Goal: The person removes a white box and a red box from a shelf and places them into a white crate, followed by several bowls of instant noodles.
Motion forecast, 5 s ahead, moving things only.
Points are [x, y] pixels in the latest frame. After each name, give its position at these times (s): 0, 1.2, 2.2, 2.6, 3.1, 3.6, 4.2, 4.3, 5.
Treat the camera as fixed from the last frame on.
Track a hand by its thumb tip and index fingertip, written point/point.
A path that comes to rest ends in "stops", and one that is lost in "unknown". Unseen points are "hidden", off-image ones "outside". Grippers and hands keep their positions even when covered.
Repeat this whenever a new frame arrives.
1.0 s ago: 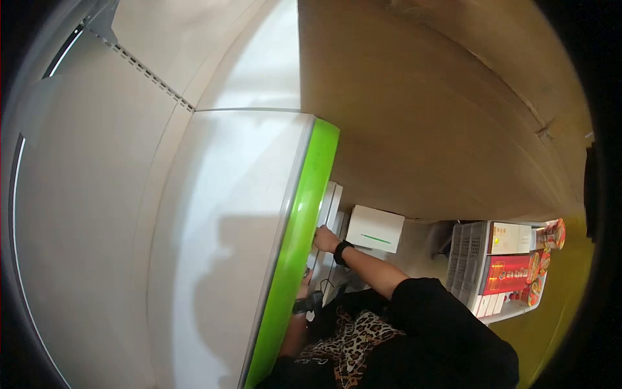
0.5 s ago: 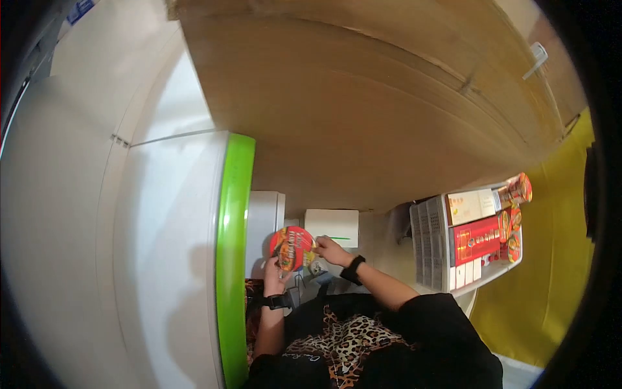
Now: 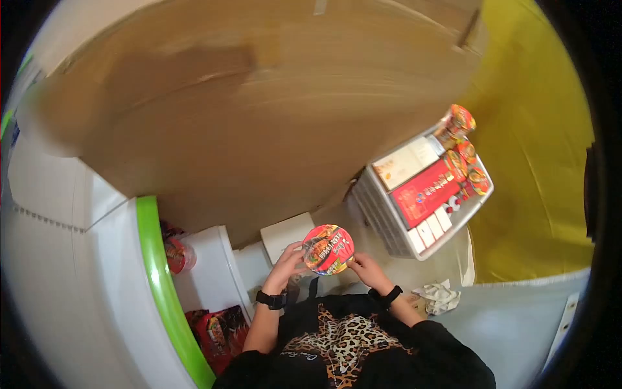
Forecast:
red instant noodle bowl: [328, 249] [464, 281] [497, 229] [489, 203] [472, 188] [467, 192] stops
left hand: [302, 250]/[306, 244] [460, 268]/[457, 269] [490, 216]/[487, 218] [477, 202]/[475, 206] [465, 195]/[463, 199] [461, 203]/[458, 205] [458, 209]/[452, 213] stops
right hand: [348, 264]/[351, 264] [467, 298]/[463, 297] [502, 244]/[500, 242] [499, 211]/[496, 208] [481, 193]/[478, 184] [480, 196]/[474, 188] [482, 202]/[478, 188] stops

